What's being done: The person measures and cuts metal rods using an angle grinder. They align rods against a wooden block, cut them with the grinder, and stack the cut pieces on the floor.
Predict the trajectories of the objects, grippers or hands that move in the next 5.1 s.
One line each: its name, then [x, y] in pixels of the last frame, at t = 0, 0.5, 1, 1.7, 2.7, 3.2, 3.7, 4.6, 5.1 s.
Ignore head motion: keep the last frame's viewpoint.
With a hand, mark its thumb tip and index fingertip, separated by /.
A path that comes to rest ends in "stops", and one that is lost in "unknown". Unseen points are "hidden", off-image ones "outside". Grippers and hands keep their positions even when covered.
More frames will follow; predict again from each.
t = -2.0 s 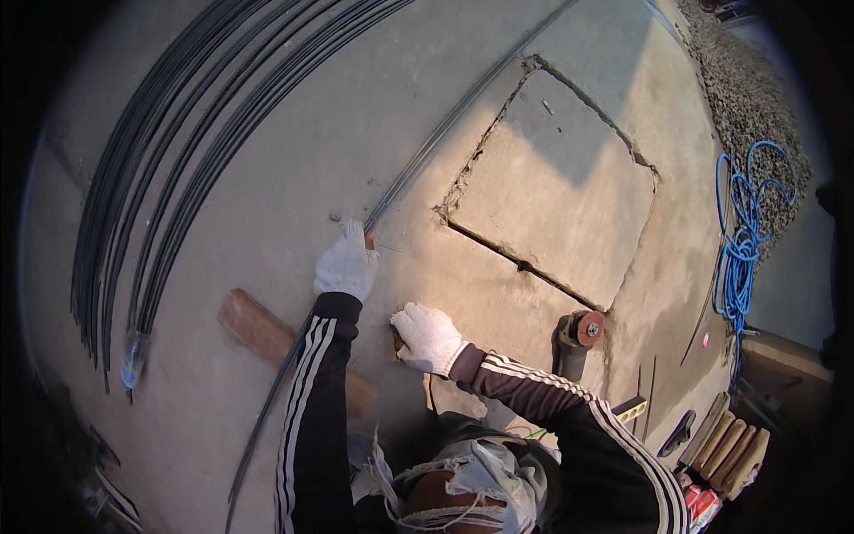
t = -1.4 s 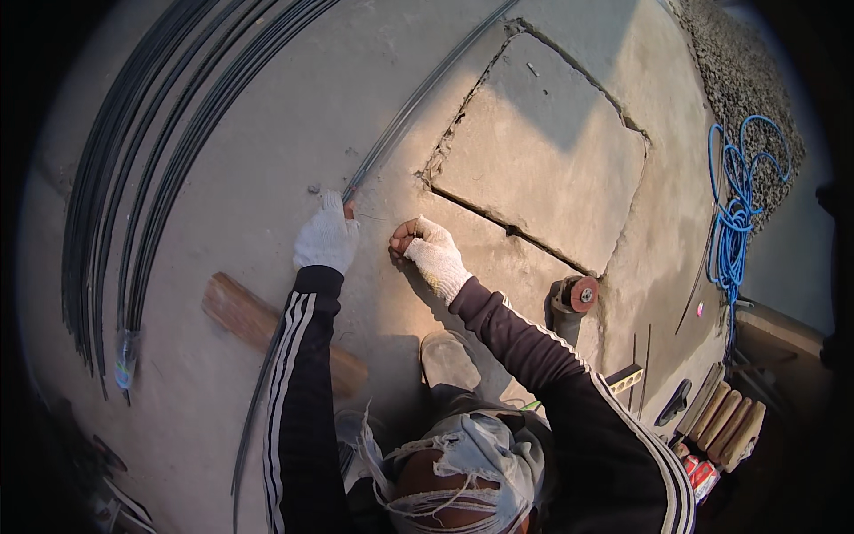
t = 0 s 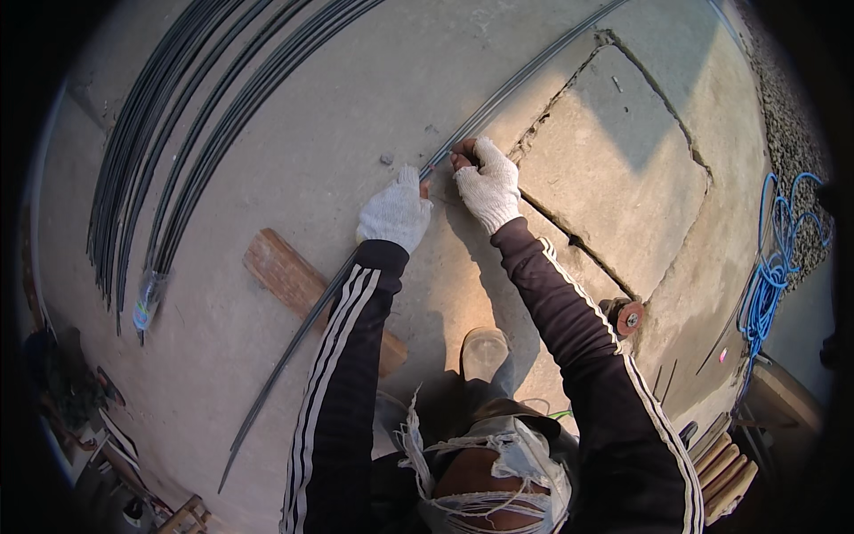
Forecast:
right hand: [458, 159]/[459, 152] [455, 160]/[457, 153] [458, 161]/[461, 156] [469, 169]/[471, 161] [460, 145]/[444, 137] [463, 149]/[442, 138] [463, 144]/[450, 136] [465, 161]/[464, 151] [461, 154]/[461, 146]

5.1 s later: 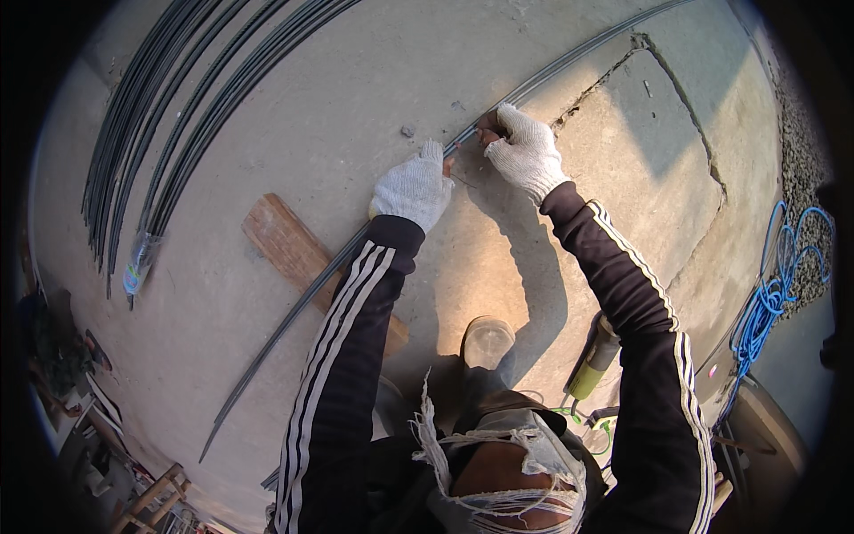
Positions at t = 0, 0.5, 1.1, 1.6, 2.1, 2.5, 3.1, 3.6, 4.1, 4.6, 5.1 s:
short steel rod: [316, 284] [318, 283] [314, 287] [315, 286] [313, 289] [320, 280] [314, 287] [303, 302] [291, 308] [211, 199] [182, 262]
long steel rod: [458, 142] [458, 137] [459, 142] [463, 140] [463, 142] [462, 149] [470, 141] [465, 136] [392, 219] stops
long steel rod: [455, 139] [456, 135] [457, 139] [460, 138] [460, 140] [459, 146] [467, 138] [462, 133] [389, 217] stops
left hand: [446, 165]/[428, 165] [446, 162]/[429, 160] [446, 164]/[428, 163] [447, 163]/[430, 162] [448, 163]/[431, 161] [446, 167]/[430, 165] [446, 165]/[430, 164] [448, 158]/[432, 162] [425, 142]/[411, 145] [338, 49]/[329, 54] [276, 126]/[272, 123]
right hand: [487, 135]/[487, 127] [488, 150]/[489, 141] [492, 126]/[477, 113] [488, 123]/[470, 110] [486, 124]/[466, 110] [484, 132]/[468, 119] [504, 111]/[499, 104] [493, 243]/[493, 238] [489, 240]/[491, 235] [484, 236]/[482, 230] [477, 234]/[476, 231]

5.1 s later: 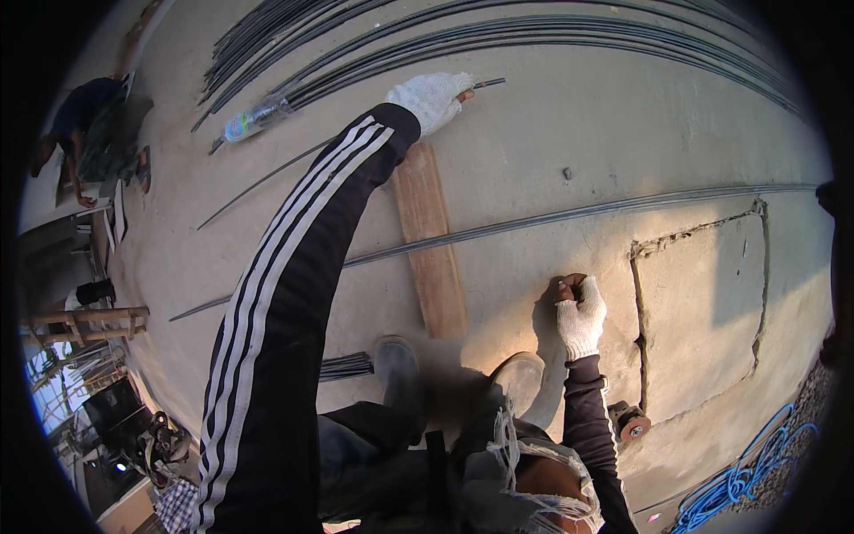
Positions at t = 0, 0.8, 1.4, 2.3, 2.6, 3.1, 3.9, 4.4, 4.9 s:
short steel rod: [327, 143] [299, 170] stops
long steel rod: [487, 231] [487, 231] [519, 213] [521, 202] [512, 205] [517, 204] [507, 203] [484, 227] [499, 229]
long steel rod: [487, 227] [487, 227] [517, 210] [520, 198] [511, 202] [516, 200] [505, 199] [483, 222] [498, 226]
wooden plank: [430, 240] [430, 240] [430, 240] [430, 240] [430, 240] [447, 235] [481, 241] [459, 234] [454, 229]
left hand: [469, 97]/[464, 92] [294, 142]/[296, 134] [385, 260]/[382, 246] [394, 251]/[389, 242] [396, 252]/[390, 242] [390, 252]/[384, 245] [354, 256]/[352, 246] [311, 281]/[309, 271] [315, 284]/[314, 273]
right hand: [565, 286]/[566, 283] [540, 270]/[532, 262] [497, 295]/[498, 283] [511, 297]/[514, 288] [475, 292]/[502, 273] [453, 302]/[488, 272] [493, 317]/[528, 286] [465, 305]/[501, 277] [455, 302]/[497, 269]

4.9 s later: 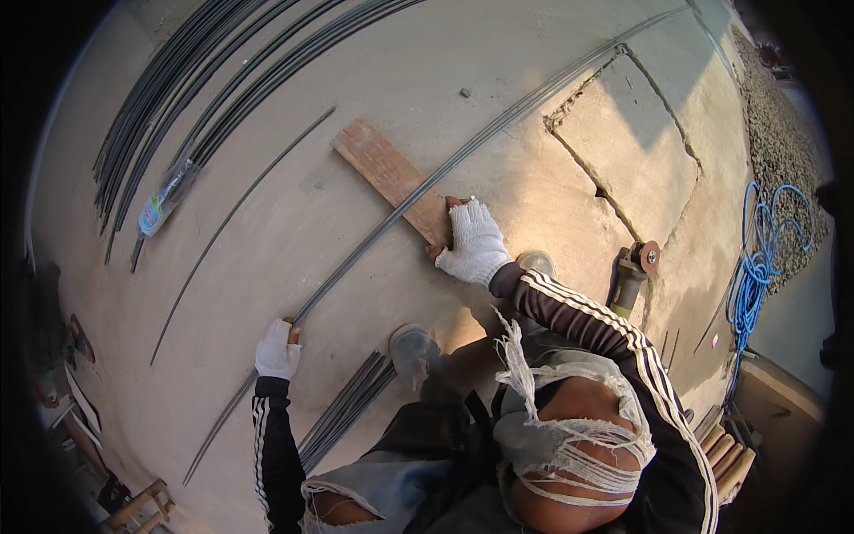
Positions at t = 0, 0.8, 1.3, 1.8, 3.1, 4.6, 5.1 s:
long steel rod: [427, 186] [401, 147] [534, 133] [534, 133] [534, 133] [419, 189] [416, 192]
long steel rod: [424, 183] [398, 143] [533, 129] [533, 129] [533, 129] [417, 185] [413, 187]
wooden plank: [399, 183] [410, 199] stops
green angle grinder: [631, 279] [621, 284] [576, 233] [542, 226] [611, 204] [530, 184] [511, 180]
left hand: [296, 330]/[289, 321] [267, 324]/[261, 310] [550, 249]/[529, 228] [543, 194]/[539, 200] [569, 273]/[587, 230] [376, 236]/[369, 226] [377, 235]/[369, 227]
right hand: [436, 249]/[453, 200] [606, 296]/[624, 293] [574, 265]/[590, 241] [571, 250]/[540, 242] [614, 203]/[596, 205] [528, 208]/[531, 187] [513, 207]/[517, 181]

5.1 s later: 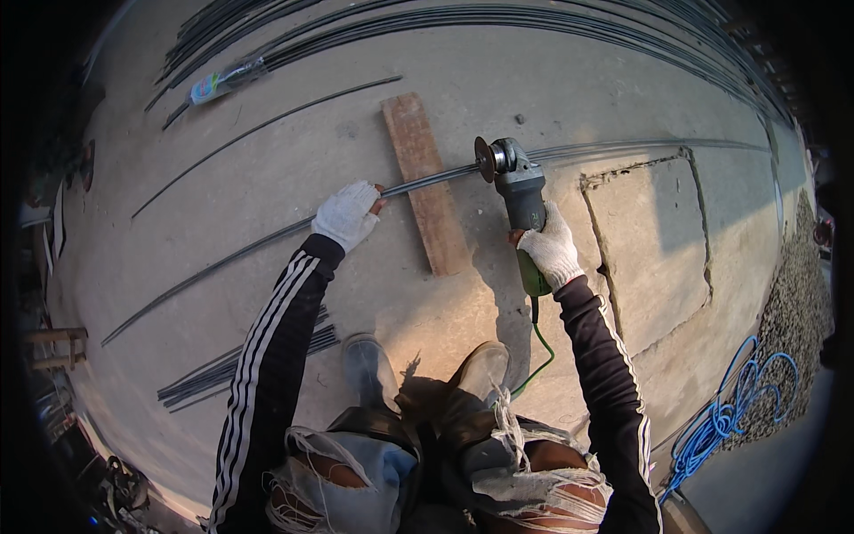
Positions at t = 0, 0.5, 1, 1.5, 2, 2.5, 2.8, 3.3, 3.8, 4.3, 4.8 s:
long steel rod: [434, 180] [429, 182] [424, 185] [423, 185] [423, 184] [425, 183] [424, 184] [434, 196] [434, 209] [429, 211] [425, 212]
green angle grinder: [524, 214] [521, 211] [522, 213] [522, 210] [522, 213] [521, 209] [527, 223] [543, 250] [532, 245] [532, 242] [531, 237]
left hand: [381, 203]/[378, 193] [382, 204]/[379, 193] [383, 204]/[380, 195] [386, 204]/[383, 195] [385, 203]/[383, 193] [387, 203]/[383, 195] [385, 203]/[384, 192] [383, 214]/[397, 195] [393, 228]/[390, 217] [395, 228]/[392, 220] [396, 225]/[384, 225]
right hand: [514, 238]/[530, 217] [511, 235]/[525, 215] [513, 239]/[529, 218] [517, 237]/[527, 218] [516, 240]/[530, 221] [515, 236]/[528, 214] [518, 251]/[535, 230] [527, 270]/[547, 254] [522, 269]/[539, 251] [521, 268]/[537, 248] [525, 266]/[539, 244]

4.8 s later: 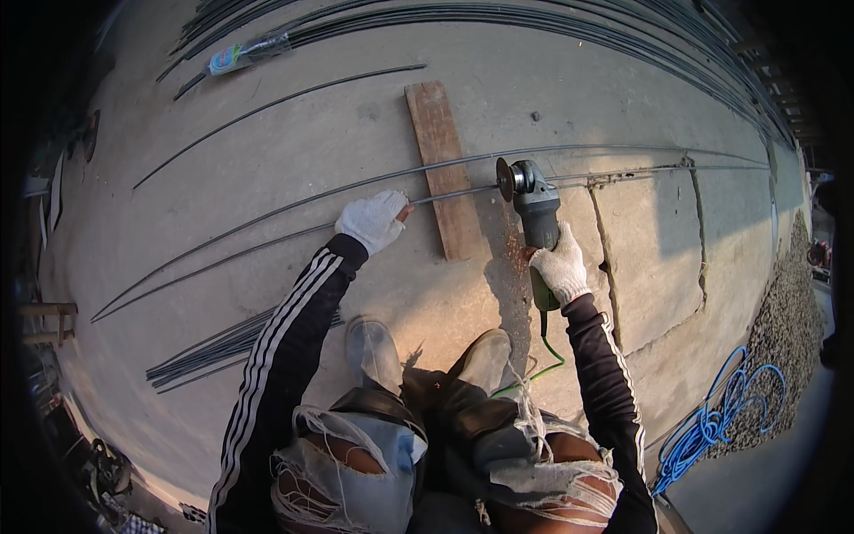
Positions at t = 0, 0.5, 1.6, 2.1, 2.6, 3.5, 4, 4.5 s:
long steel rod: [440, 198] [439, 197] [440, 196] [441, 195] [441, 196] [423, 203] stops
green angle grinder: [540, 230] [540, 234] [540, 231] [540, 229] [540, 231] [563, 249] [540, 214] [535, 204]
left hand: [409, 208]/[397, 208] [411, 208]/[399, 207] [411, 208]/[399, 205] [410, 208]/[399, 205] [411, 208]/[399, 205] [378, 221]/[368, 215] [385, 184]/[380, 179] [386, 185]/[378, 182]
right hand: [533, 256]/[547, 236] [532, 257]/[548, 240] [533, 257]/[548, 240] [531, 253]/[547, 235] [531, 257]/[547, 240] [542, 269]/[560, 253] [529, 236]/[545, 220] [526, 227]/[540, 211]

